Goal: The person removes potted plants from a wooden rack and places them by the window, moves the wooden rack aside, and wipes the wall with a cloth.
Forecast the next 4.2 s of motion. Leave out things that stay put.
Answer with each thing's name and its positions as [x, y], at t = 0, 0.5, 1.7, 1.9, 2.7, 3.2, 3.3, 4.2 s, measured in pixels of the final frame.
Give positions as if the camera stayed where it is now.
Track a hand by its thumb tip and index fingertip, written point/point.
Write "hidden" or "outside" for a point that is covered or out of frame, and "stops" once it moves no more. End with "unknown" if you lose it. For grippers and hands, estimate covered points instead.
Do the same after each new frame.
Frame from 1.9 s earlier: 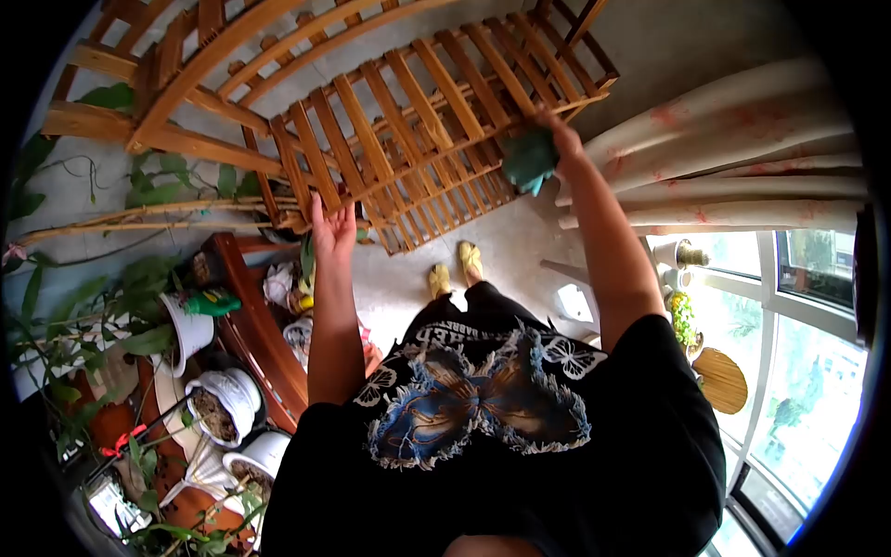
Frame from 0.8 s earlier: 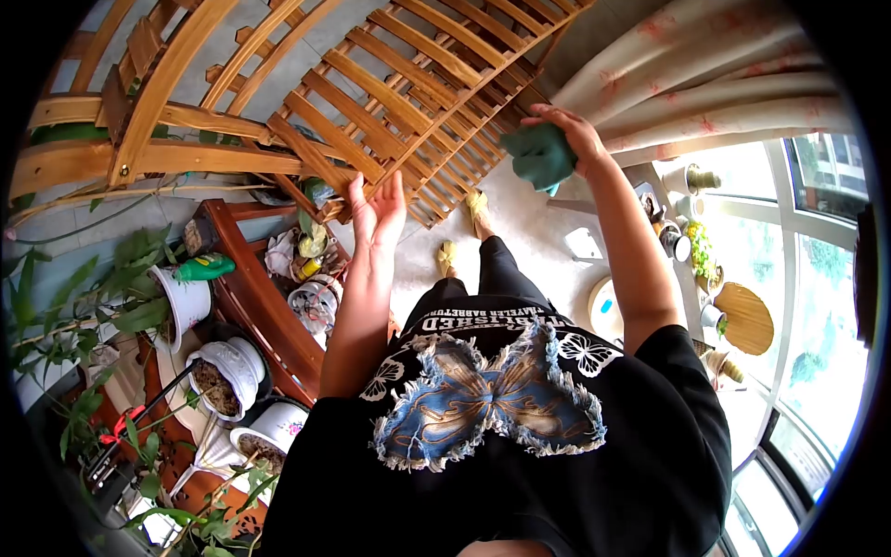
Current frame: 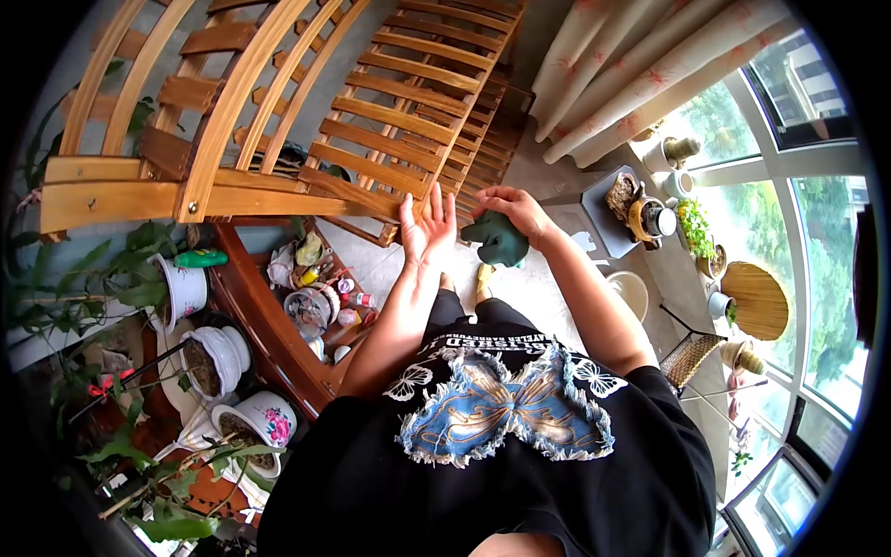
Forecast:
wooden slatted plant rack: [411, 91] [421, 121] [336, 151] [330, 169] [394, 250] [395, 326] [397, 343] [510, 476]
green cleaning cloth: [497, 238] [545, 259] [511, 129] [513, 143] [524, 227] [534, 269] [534, 276] [527, 382]
left hand: [406, 193]/[418, 184] [373, 219]/[387, 212] [307, 259]/[324, 253] [301, 264]/[316, 254] [283, 272]/[292, 267] [292, 270]/[296, 262] [292, 272]/[296, 264] [314, 279]/[323, 275]
right hand: [485, 199]/[478, 198] [547, 220]/[538, 220] [509, 79]/[513, 96] [513, 91]/[515, 108] [544, 171]/[533, 179] [564, 221]/[552, 228] [566, 230]/[554, 238] [570, 363]/[552, 353]

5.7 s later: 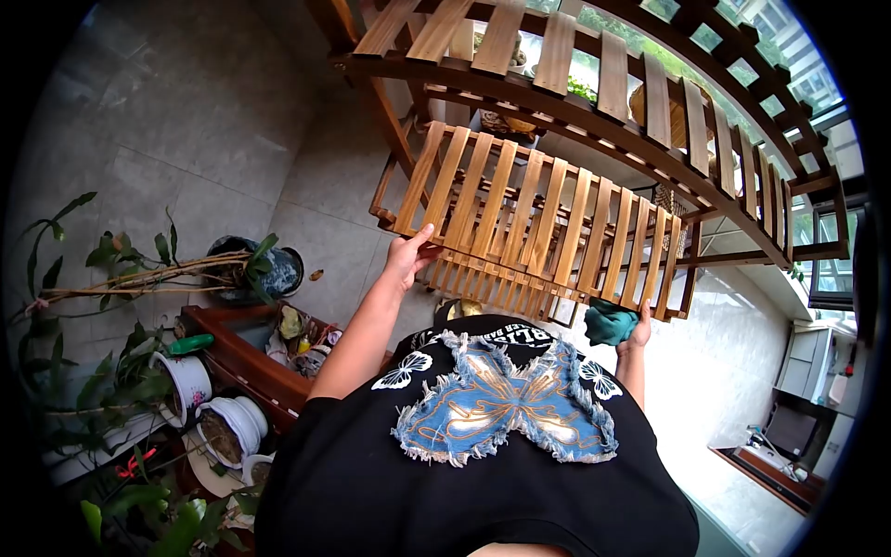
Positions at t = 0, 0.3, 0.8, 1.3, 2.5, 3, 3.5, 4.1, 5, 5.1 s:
wooden slatted plant rack: [543, 209] [561, 215] [595, 230] [588, 220] [538, 31] stops
green cleaning cloth: [608, 323] [621, 330] [640, 339] [642, 348] [289, 101] [237, 38] hidden outside hidden outside
left hand: [430, 226]/[432, 235] [464, 220]/[466, 229] [508, 223]/[508, 230] [512, 247]/[513, 246] [259, 133]/[284, 136] [238, 41]/[250, 29] [222, 17]/[215, 8] outside stops
right hand: [647, 300]/[631, 291] [661, 311]/[645, 302] [679, 327]/[662, 319] [673, 348]/[663, 346] [293, 109]/[297, 94] [261, 15]/[272, 21] unknown

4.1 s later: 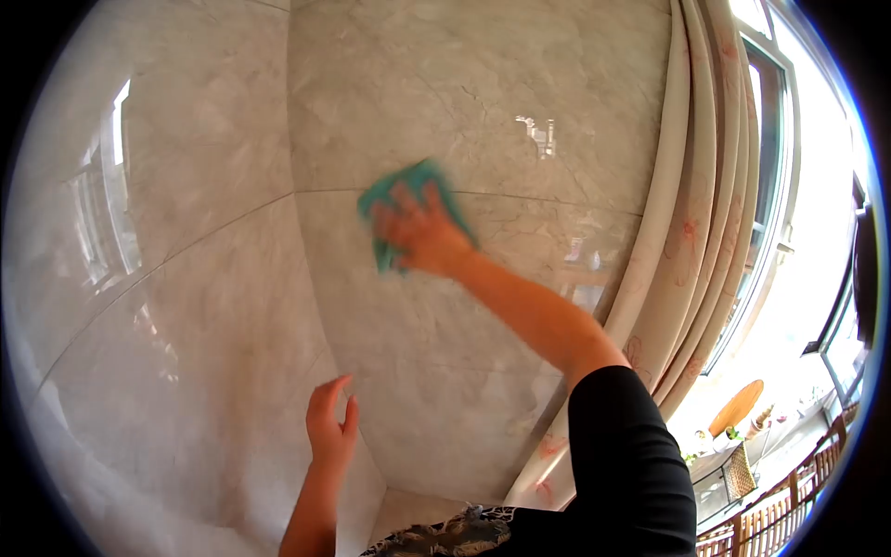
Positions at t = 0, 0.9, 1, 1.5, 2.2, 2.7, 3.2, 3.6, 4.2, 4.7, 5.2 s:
green cleaning cloth: [411, 209] [344, 159] [341, 279] [501, 31] [298, 149] [361, 369] [490, 30] [343, 248] [487, 121] [461, 253] [457, 451]
left hand: [350, 401]/[347, 383] [321, 396]/[324, 385] [340, 404]/[344, 392] [301, 424]/[303, 416] [331, 447]/[334, 441] [339, 456]/[343, 450] [359, 456]/[362, 451] [359, 457]/[362, 454] [350, 476]/[352, 473] [352, 484]/[354, 483] [386, 467]/[393, 468]
right hand: [404, 253]/[384, 215] [344, 195]/[327, 169] [356, 300]/[338, 289] [493, 58]/[491, 20] [295, 171]/[287, 146] [375, 375]/[358, 373] [496, 22]/[486, 1] [354, 273]/[339, 258] [510, 144]/[488, 123] [478, 277]/[456, 257] [481, 450]/[464, 445]

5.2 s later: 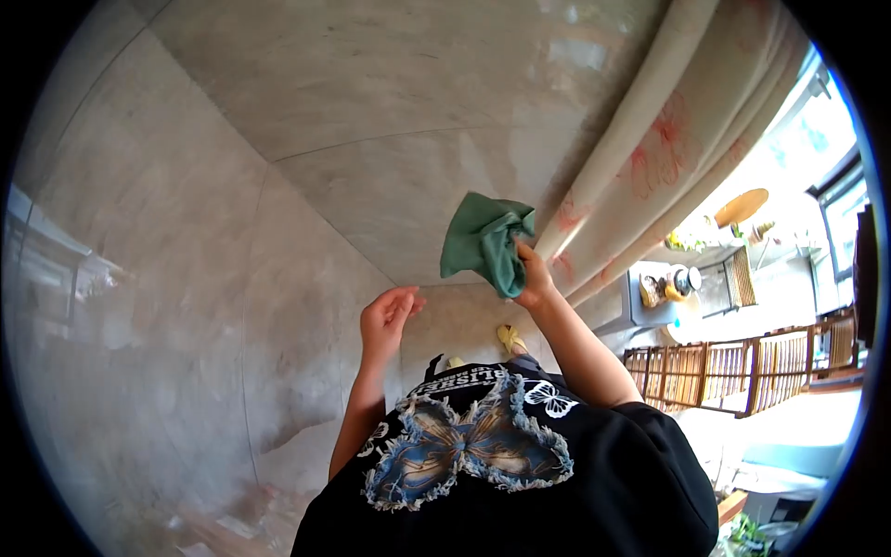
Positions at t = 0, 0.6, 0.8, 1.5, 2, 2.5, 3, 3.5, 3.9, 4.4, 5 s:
green cleaning cloth: [486, 241] [600, 296] [628, 298] [681, 321] [657, 311] [651, 309] [661, 324] [608, 307] [618, 304] [653, 304] [649, 316]
left hand: [408, 296]/[416, 291] [585, 284]/[579, 278] [632, 280]/[624, 272] [680, 344]/[676, 333] [629, 286]/[625, 268] [621, 287]/[609, 264] [671, 356]/[677, 329] [600, 289]/[619, 281] [662, 319]/[666, 287] [624, 268]/[640, 273] [618, 282]/[622, 279]
right hand: [516, 234]/[493, 230] [641, 289]/[603, 271] [652, 304]/[629, 293] [693, 327]/[680, 312] [688, 330]/[677, 309] [688, 328]/[679, 308] [676, 324]/[663, 315] [635, 358]/[639, 314] [653, 309]/[647, 296] [691, 298]/[691, 300] [697, 290]/[696, 301]

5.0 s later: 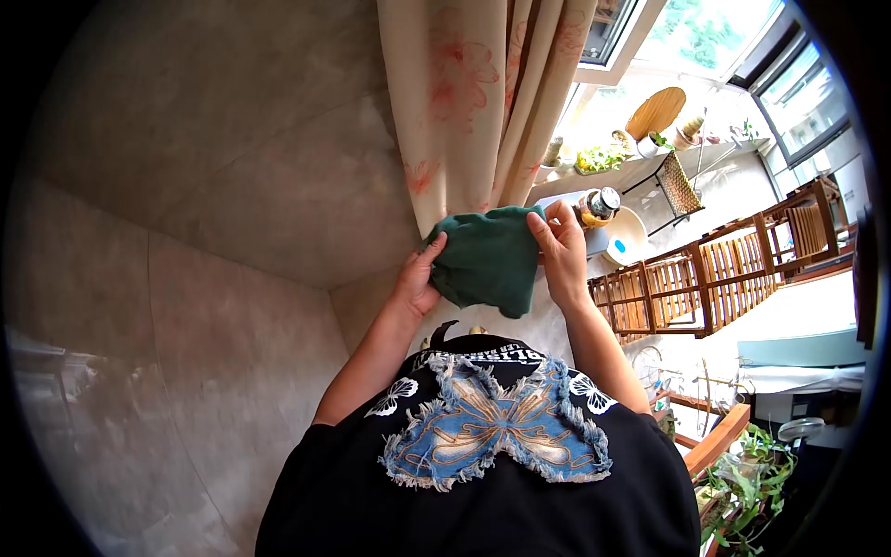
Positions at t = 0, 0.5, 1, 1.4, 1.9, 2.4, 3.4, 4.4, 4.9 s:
green cleaning cloth: [486, 259] [399, 245] [339, 261] [170, 244] hidden hidden hidden hidden hidden
beige floral curtain: [476, 97] [476, 97] [476, 97] [476, 97] [476, 97] outside outside outside outside
left hand: [442, 233]/[459, 227] [390, 245]/[399, 207] [306, 248]/[331, 222] [136, 244]/[143, 215] unknown
right hand: [529, 213]/[538, 226] [392, 240]/[400, 206] [431, 276]/[404, 244] [438, 122]/[411, 95] unknown

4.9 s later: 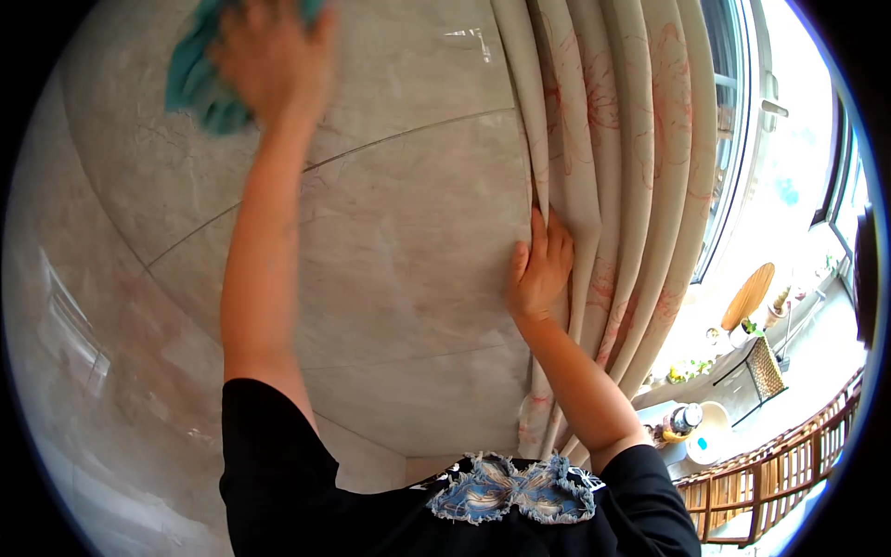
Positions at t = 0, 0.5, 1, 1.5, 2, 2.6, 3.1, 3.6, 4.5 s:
green cleaning cloth: [230, 58] [466, 207] [171, 200] [223, 321] [455, 127] [189, 189] [118, 125] outside [145, 101]
beige floral curtain: [620, 223] [621, 183] [613, 158] [632, 166] [639, 175] [627, 117] [640, 132] [625, 155] [629, 124]
left hand: [329, 6]/outside [495, 242]/[521, 202] [187, 191]/[162, 163] [233, 311]/[211, 295] [534, 179]/[546, 107] [223, 203]/[206, 158] [102, 100]/[115, 106] outside [167, 76]/[149, 41]
right hand: [519, 239]/[535, 208] [516, 236]/[534, 210] [547, 233]/[564, 209] [551, 235]/[568, 214] [538, 237]/[554, 210] stops

